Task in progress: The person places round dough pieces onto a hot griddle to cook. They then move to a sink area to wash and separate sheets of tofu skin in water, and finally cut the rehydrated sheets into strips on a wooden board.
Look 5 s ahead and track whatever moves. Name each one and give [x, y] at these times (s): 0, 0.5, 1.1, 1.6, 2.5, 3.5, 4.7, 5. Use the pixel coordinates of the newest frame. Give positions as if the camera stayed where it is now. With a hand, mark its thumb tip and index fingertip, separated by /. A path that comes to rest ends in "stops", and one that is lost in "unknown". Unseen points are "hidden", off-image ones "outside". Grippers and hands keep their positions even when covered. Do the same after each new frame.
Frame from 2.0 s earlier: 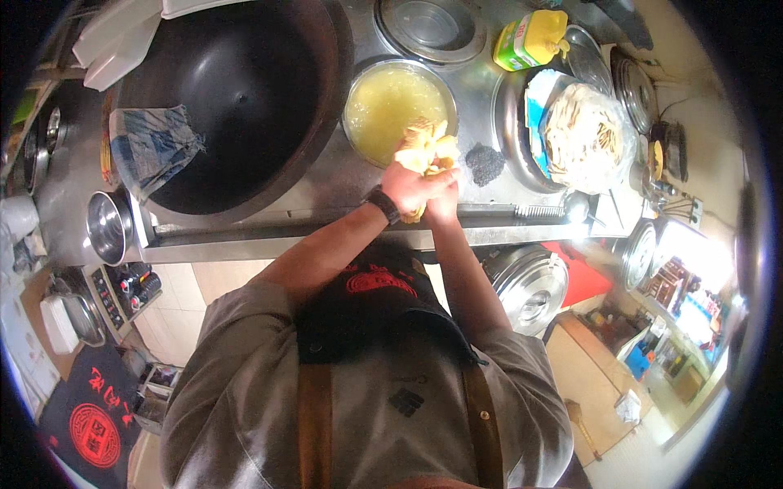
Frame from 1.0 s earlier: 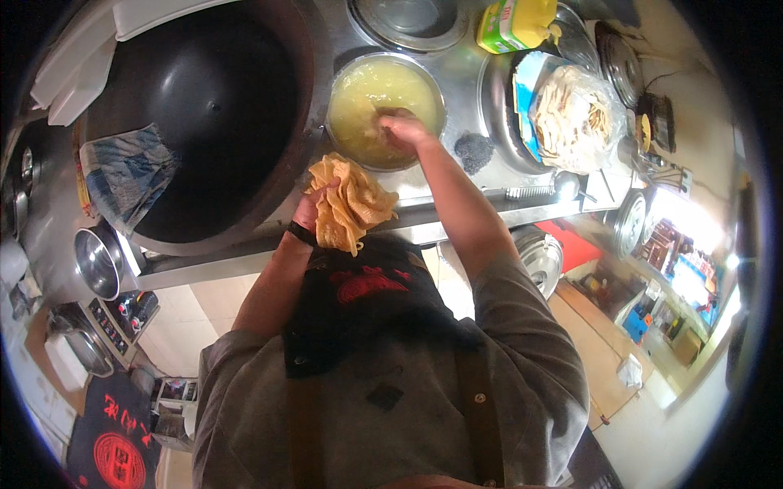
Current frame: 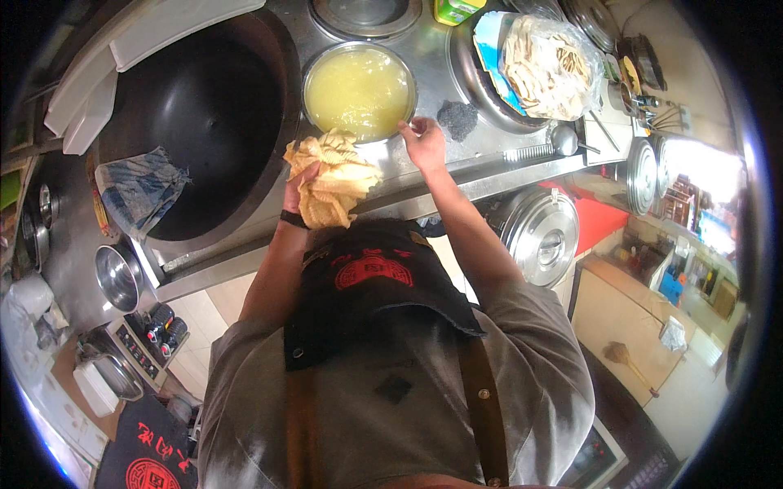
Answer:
bunch of yellow tofu skin sheets: [332, 177] [322, 192] [325, 187] [330, 178] [373, 106] [369, 98] [372, 98] [364, 98]
round stainless steel bowl: [360, 93] [375, 99] [427, 105] [439, 96] [376, 107] [376, 103] stops
faucet spout with yellow hose: hidden hidden hidden hidden hidden outside [331, 5] outside
left hand: [314, 163]/[335, 153] [301, 183]/[311, 173] [309, 178]/[321, 164] [318, 165]/[331, 156] [376, 95]/[355, 84] outside [328, 10]/[314, 24] [339, 42]/[325, 44]
right hand: [409, 124]/[415, 123] [408, 127]/[406, 128] [473, 128]/[483, 113] [490, 132]/[501, 96] [405, 139]/[400, 139] [405, 135]/[401, 135] [385, 104]/[415, 80] [393, 93]/[410, 72]

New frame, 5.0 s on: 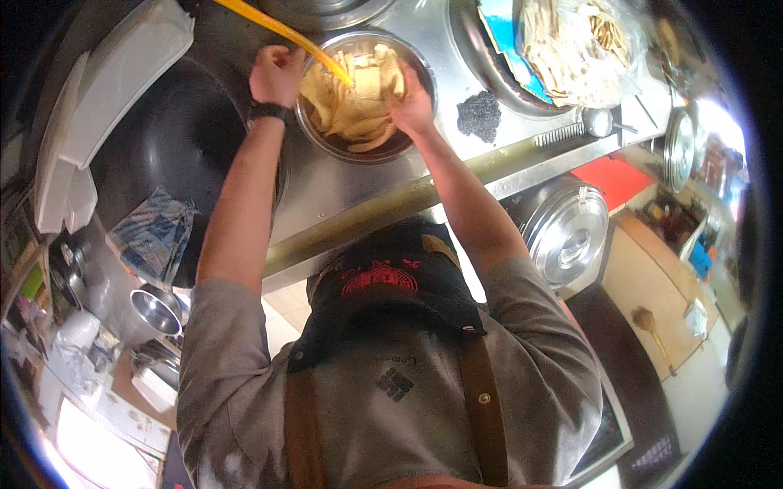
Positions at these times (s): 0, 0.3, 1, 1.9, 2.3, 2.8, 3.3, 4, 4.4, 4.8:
bunch of yellow tofu skin sheets: [352, 100] [358, 101] [362, 103] [363, 109] [345, 116] [349, 112] [365, 122] [360, 112] [350, 109] [355, 104]
left hand: [302, 51]/[287, 54] [352, 117]/[325, 111] [324, 88]/[324, 86] [353, 111]/[354, 104] [307, 130]/[314, 112] [321, 111]/[321, 97] [344, 105]/[358, 96] [347, 106]/[353, 98] [316, 100]/[313, 91] [338, 98]/[338, 86]
right hand: [384, 94]/[401, 61] [390, 106]/[404, 71] [408, 67]/[407, 65] [385, 97]/[384, 86] [365, 105]/[379, 86] [380, 108]/[388, 101] [338, 87]/[341, 84] [388, 92]/[383, 79] [410, 127]/[404, 122] [395, 119]/[394, 112]

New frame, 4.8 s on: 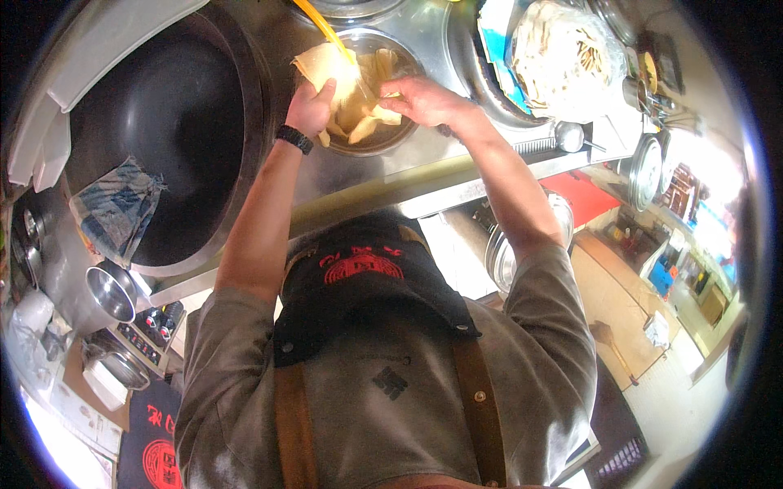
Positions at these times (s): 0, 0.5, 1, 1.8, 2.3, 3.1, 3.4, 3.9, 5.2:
bunch of yellow tofu skin sheets: [347, 90] [353, 107] [329, 101] [337, 97] [348, 93] [351, 85] [338, 100] [352, 88] [353, 83]
faucet spout with yellow hose: [303, 6] [303, 6] [303, 6] [303, 6] [303, 6] [303, 6] outside outside outside
left hand: [333, 81]/[335, 70] [358, 89]/[370, 87] [311, 93]/[305, 86] [328, 93]/[319, 86] [333, 88]/[334, 95] outside outside [347, 26]/[336, 27] outside
right hand: [386, 107]/[385, 101] [350, 60]/[348, 44] [369, 87]/[374, 88] [347, 96]/[372, 84] [349, 89]/[377, 68] [329, 111]/[344, 72] [328, 117]/[342, 96] [343, 99]/[361, 66] [325, 108]/[335, 63]

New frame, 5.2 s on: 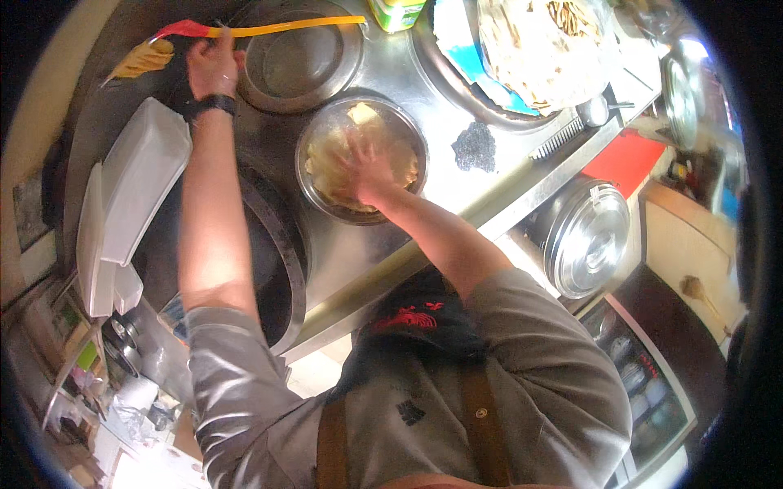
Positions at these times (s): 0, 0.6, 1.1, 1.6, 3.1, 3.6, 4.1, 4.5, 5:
bunch of yellow tofu skin sheets: [360, 159] [361, 162] [362, 147] [361, 146] [349, 152] [354, 155] [362, 160] [347, 157] [336, 181]
faucet spout with yellow hose: [263, 29] [237, 9] [237, 9] [237, 9] hidden hidden hidden hidden hidden
left hand: [224, 30]/[223, 41] [241, 22]/[231, 28] [374, 190]/[346, 154] [357, 168]/[342, 141] [349, 184]/[346, 179] [351, 148]/[336, 155] [353, 150]/[333, 156] [355, 157]/[359, 156] [321, 183]/[331, 163]
right hand: [345, 191]/[335, 147] [339, 185]/[339, 159] [389, 195]/[385, 155] [384, 190]/[375, 156] [376, 165]/[376, 128] [353, 190]/[351, 164] [377, 156]/[390, 135] [351, 201]/[351, 173] [412, 165]/[413, 151]

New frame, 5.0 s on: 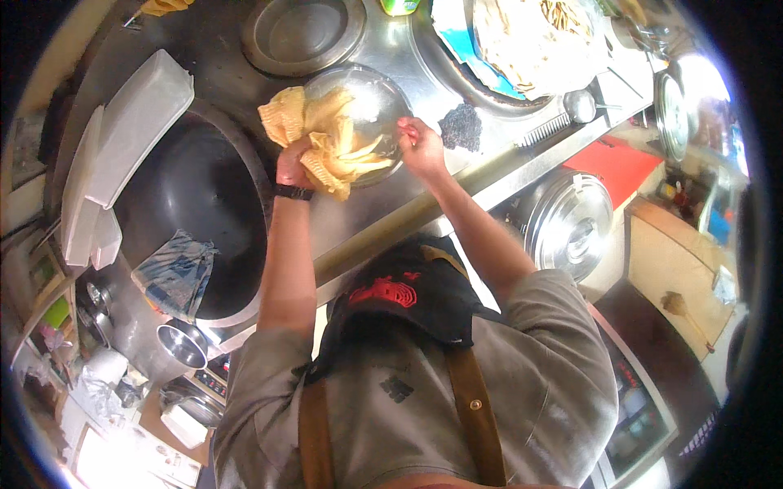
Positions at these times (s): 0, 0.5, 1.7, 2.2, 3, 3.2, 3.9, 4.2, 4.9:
bunch of yellow tofu skin sheets: [324, 138] [270, 158] [294, 157] [317, 155] [361, 137] [361, 137] [361, 137] [348, 144] [352, 137]
round stainless steel bowl: [354, 123] [348, 123] [386, 126] [378, 126] [371, 133] [371, 133] [370, 133] [361, 141] [361, 141]
left hand: [309, 138]/[321, 122] [241, 159]/[250, 139] [282, 155]/[287, 135] [315, 151]/[309, 132] outside outside [228, 78]/[227, 91] [222, 89]/[221, 100] [241, 87]/[248, 101]
right hand: [398, 134]/[401, 122] [361, 155]/[361, 155] [443, 144]/[457, 112] [428, 160]/[435, 146] [396, 137]/[396, 126] [399, 135]/[404, 118] [419, 152]/[437, 113] [378, 176]/[378, 136] [337, 184]/[335, 137]

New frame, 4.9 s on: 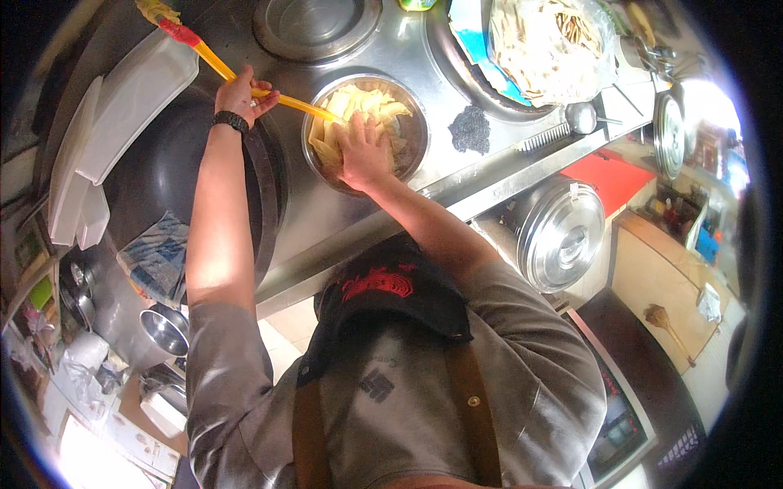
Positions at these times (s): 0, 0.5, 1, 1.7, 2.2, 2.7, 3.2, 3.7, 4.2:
right hand: [336, 173]/[338, 125] [323, 139]/[331, 102] [333, 144]/[337, 112] [338, 153]/[345, 119] [321, 139]/[330, 104] [325, 142]/[332, 117] [345, 146]/[356, 109] [346, 138]/[355, 110] [322, 147]/[331, 122]

